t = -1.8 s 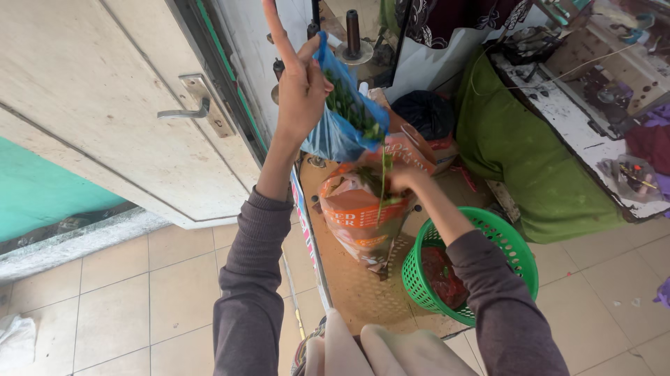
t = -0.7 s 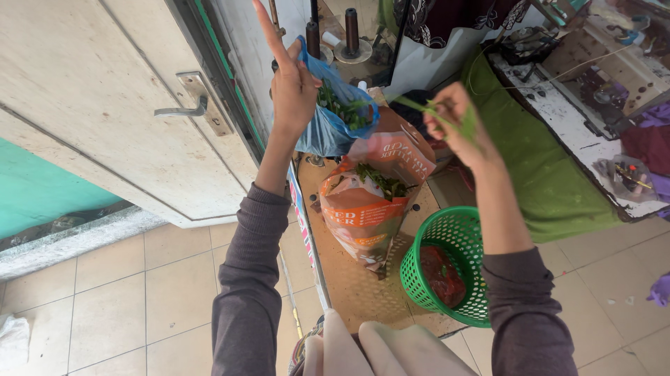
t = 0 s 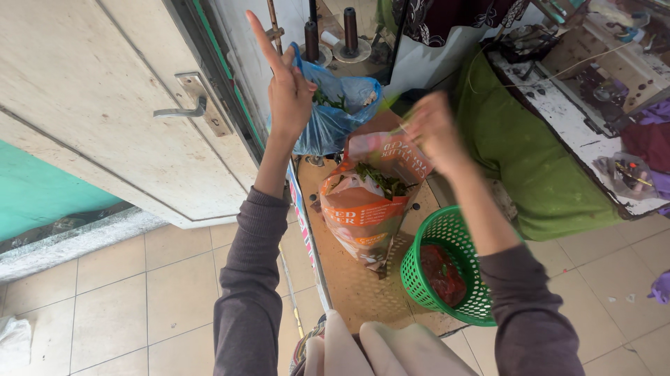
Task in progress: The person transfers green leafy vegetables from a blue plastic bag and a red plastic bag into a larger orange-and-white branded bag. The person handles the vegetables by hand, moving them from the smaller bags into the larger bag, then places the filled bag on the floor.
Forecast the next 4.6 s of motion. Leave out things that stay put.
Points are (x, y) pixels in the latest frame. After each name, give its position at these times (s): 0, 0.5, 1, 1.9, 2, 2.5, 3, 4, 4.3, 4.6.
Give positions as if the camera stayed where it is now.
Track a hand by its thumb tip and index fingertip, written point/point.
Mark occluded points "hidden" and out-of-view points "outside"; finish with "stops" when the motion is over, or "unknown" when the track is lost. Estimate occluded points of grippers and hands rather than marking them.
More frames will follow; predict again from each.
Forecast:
blue plastic bag: (333, 113) (335, 118) (334, 133) (322, 153) (319, 161) (324, 162) (326, 151) stops
large bunch of leafy greens: (330, 100) (330, 100) (328, 111) (320, 122) (324, 125) (337, 121) (368, 96) (399, 78) (417, 106) (393, 153)
left hand: (291, 67)/(251, 34) (296, 71)/(252, 29) (307, 97)/(264, 58) (294, 116)/(255, 83) (301, 121)/(264, 86) (301, 128)/(267, 81) (299, 118)/(266, 76) (307, 110)/(298, 84) (299, 107)/(261, 66) (297, 111)/(262, 70)
right hand: (420, 113)/(419, 112) (364, 178)/(365, 179) (335, 130)/(340, 116) (326, 129)/(326, 125) (330, 130)/(334, 124) (353, 120)/(348, 110) (385, 88)/(382, 77) (417, 65)/(417, 59) (431, 94)/(431, 88) (401, 142)/(401, 139)

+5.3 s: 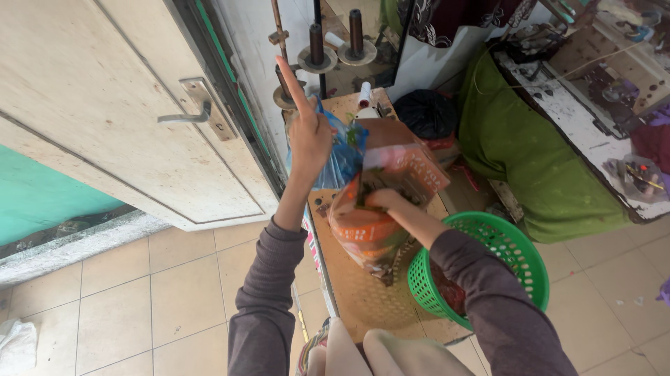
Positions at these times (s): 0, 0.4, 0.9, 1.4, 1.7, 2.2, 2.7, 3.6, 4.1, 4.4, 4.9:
blue plastic bag: (339, 154) (340, 155) (337, 147) (339, 138) (345, 146) (360, 157) (357, 153) stops
large bunch of leafy greens: (372, 188) (382, 201) (380, 197) (380, 197) (380, 197) (380, 197) (380, 197) hidden hidden hidden hidden
yellow-green peel with stems: hidden hidden hidden hidden hidden (364, 128) (402, 112) (384, 177) (379, 196) stops
small green sprig: hidden hidden hidden hidden hidden hidden hidden (379, 138) (376, 113) (371, 113) (437, 97)
left hand: (316, 117)/(276, 66) (324, 122)/(306, 93) (314, 98)/(262, 51) (314, 57)/(251, 23) (320, 66)/(261, 28) (363, 72)/(309, 31) (341, 77)/(293, 45) (344, 81)/(291, 44) (346, 85)/(297, 45) (352, 90)/(301, 48) (339, 84)/(287, 50)
right hand: (362, 199)/(358, 195) (364, 221)/(357, 215) (392, 184)/(386, 180) (352, 132)/(334, 93) (354, 123)/(347, 121) (361, 139)/(360, 125) (414, 101)/(407, 87) (396, 184)/(390, 170) (364, 130)/(383, 125) (374, 112)/(379, 110) (431, 112)/(433, 108)

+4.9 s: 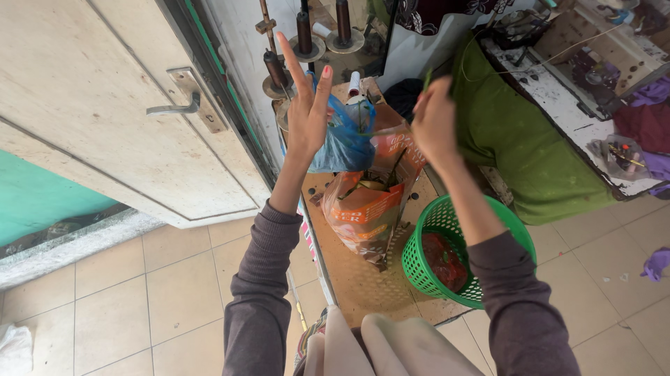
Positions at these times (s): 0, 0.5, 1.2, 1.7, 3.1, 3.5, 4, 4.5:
green stalks with yellowed leaf: hidden hidden hidden hidden (401, 89) (425, 97) (433, 112) (361, 153)
left hand: (327, 72)/(272, 38) (339, 74)/(285, 34) (334, 82)/(287, 37) (353, 87)/(309, 36) (313, 77)/(262, 41) (308, 75)/(262, 44) (315, 82)/(268, 47) (325, 81)/(275, 43)
right hand: (421, 99)/(424, 95) (390, 153)/(390, 150) (342, 125)/(341, 123) (342, 135)/(343, 132) (426, 64)/(425, 57) (439, 56)/(465, 55) (448, 67)/(472, 62) (379, 145)/(379, 133)

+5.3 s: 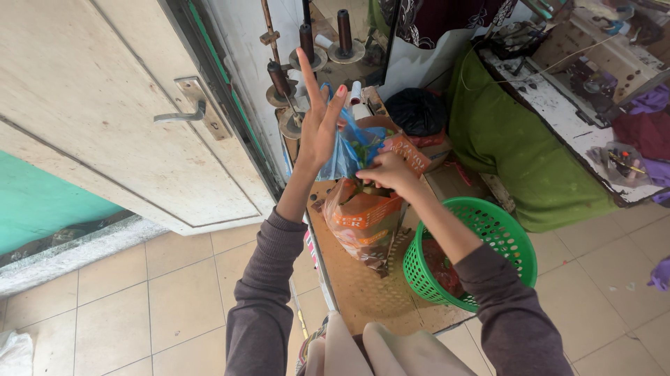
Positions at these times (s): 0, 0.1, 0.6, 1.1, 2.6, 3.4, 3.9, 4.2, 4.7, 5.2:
handful of pale green peelings: hidden hidden hidden hidden (342, 134) (389, 104) (421, 119) (432, 115) (374, 161) (376, 187)
left hand: (342, 89)/(292, 54) (338, 89)/(289, 52) (332, 84)/(282, 47) (335, 93)/(294, 54) (330, 91)/(288, 47) (326, 85)/(276, 58) (321, 86)/(271, 59) (323, 85)/(271, 57) (332, 84)/(280, 55) (337, 86)/(290, 52)
right hand: (356, 176)/(364, 178) (370, 177)/(374, 177) (386, 172)/(381, 170) (342, 147)/(336, 134) (348, 148)/(341, 133) (398, 108)/(394, 91) (431, 121)/(432, 111) (439, 121)/(438, 108) (372, 172)/(375, 156) (380, 138)/(386, 140)

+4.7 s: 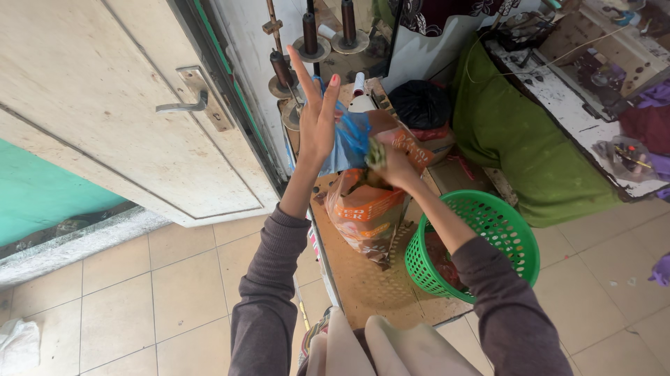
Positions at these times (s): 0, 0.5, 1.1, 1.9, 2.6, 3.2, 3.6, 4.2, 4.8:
blue plastic bag: (345, 141) (356, 133) (363, 132) (381, 136) (391, 158) (387, 166) (386, 164) (393, 149) (383, 153)
handful of pale green peelings: (376, 157) (378, 182) (378, 182) (378, 182) hidden hidden hidden hidden hidden
left hand: (334, 77)/(282, 48) (339, 79)/(292, 45) (336, 74)/(300, 24) (354, 122)/(355, 115) (364, 170)/(368, 148) (363, 153)/(369, 138) (369, 147)/(375, 139) (372, 139)/(378, 141) (363, 147)/(374, 140)
right hand: (373, 168)/(377, 151) (382, 133)/(388, 135) (363, 114)/(369, 101) (386, 98)/(384, 99) (400, 132)/(392, 126) (399, 162)/(393, 152) (400, 162)/(400, 150) (411, 132)/(406, 123) (399, 155)/(397, 145)

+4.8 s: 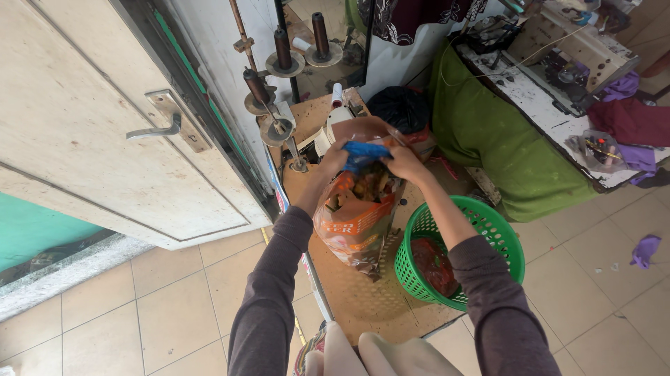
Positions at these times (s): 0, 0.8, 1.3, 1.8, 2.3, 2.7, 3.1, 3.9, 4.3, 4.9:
blue plastic bag: (364, 157) (377, 156) (375, 196) (354, 212) (363, 209) (369, 171) (357, 195) (384, 206) stops
orange-and-white branded bag: (356, 212) (356, 212) (367, 206) (354, 204) (355, 202) (358, 190) (350, 198) (345, 190) (340, 202) (340, 202)
red plastic bag: (432, 267) (432, 267) (432, 267) (432, 267) (432, 267) (432, 267) (432, 267) (432, 267) (423, 271) (423, 286)
left hand: (346, 153)/(356, 145) (371, 162)/(360, 128) (337, 196)/(339, 185) (333, 222)/(325, 200) (333, 220)/(332, 186) (331, 208)/(334, 187) (343, 238)/(334, 200) (398, 207)/(393, 172) (423, 227)/(420, 207) (414, 242)/(414, 230)
right hand: (381, 158)/(378, 149) (379, 159)/(376, 141) (385, 206)/(384, 195) (382, 236)/(379, 231) (378, 236)/(380, 223) (393, 193)/(393, 169) (375, 214)/(377, 205) (437, 223)/(432, 220) (413, 263)/(409, 252) (420, 293)/(405, 253)

